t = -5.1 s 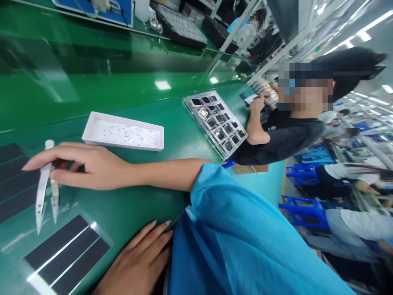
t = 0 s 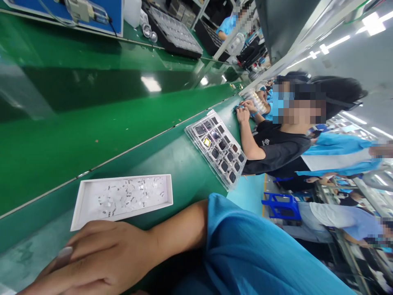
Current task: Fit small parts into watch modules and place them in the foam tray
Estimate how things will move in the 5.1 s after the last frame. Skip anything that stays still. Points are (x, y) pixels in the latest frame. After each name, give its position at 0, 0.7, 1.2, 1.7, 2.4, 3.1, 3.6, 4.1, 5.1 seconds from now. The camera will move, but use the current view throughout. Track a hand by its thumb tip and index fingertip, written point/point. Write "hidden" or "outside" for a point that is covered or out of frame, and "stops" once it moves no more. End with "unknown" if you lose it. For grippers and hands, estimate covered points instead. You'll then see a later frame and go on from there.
metal tweezers with white tips: hidden outside (8, 281) outside outside outside outside outside outside

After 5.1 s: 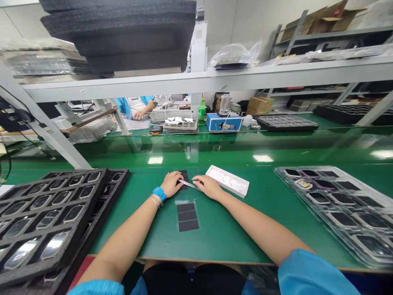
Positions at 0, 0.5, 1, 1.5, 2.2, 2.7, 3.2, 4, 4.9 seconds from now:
metal tweezers with white tips: (189, 184) (189, 184) (189, 184) (189, 184) (191, 184) (188, 184) (189, 183) (187, 180) (154, 162)
left hand: (181, 184)/(183, 181) (181, 183)/(183, 182) (180, 182)/(182, 182) (181, 180)/(182, 181) (180, 178)/(184, 178) (180, 179)/(182, 180) (181, 177)/(183, 177) (181, 174)/(182, 173) (166, 165)/(169, 169)

